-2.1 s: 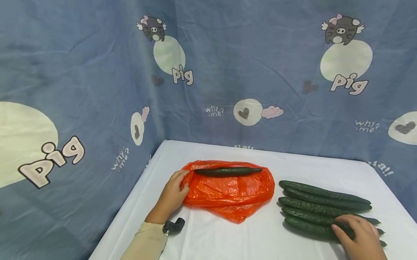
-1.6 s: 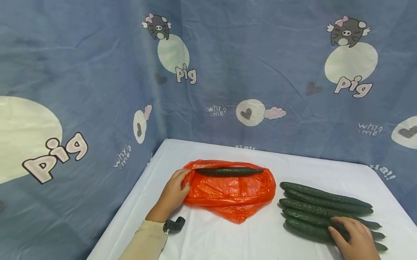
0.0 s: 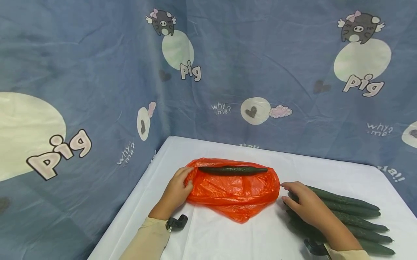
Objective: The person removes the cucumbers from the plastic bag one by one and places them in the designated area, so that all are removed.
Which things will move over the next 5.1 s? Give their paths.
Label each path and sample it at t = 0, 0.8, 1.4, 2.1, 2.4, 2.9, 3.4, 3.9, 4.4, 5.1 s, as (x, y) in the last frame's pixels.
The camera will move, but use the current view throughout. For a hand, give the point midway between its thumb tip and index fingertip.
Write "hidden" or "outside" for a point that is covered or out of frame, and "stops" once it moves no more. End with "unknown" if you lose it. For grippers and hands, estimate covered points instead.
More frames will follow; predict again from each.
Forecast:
right hand: (274, 190) (253, 182) (243, 177) (227, 171) (225, 171) (220, 171) (218, 172) (218, 173) stops

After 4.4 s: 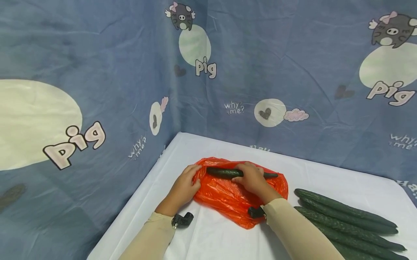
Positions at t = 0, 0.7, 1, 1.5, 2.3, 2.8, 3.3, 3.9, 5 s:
dark green cucumber: (241, 173) (243, 174) (243, 177) (251, 183) (266, 197) (275, 209) (284, 217) (298, 226) (324, 243)
right hand: (226, 175) (227, 176) (228, 178) (235, 184) (253, 196) (261, 207) (269, 214) (282, 222) (307, 239)

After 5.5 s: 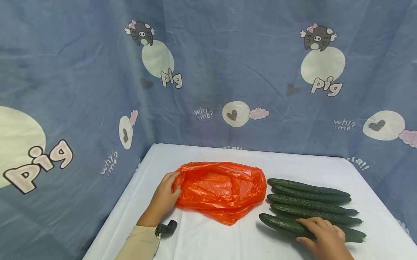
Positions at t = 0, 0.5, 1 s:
dark green cucumber: (304, 230) (320, 238) (320, 241)
right hand: (289, 231) (304, 238) (305, 241)

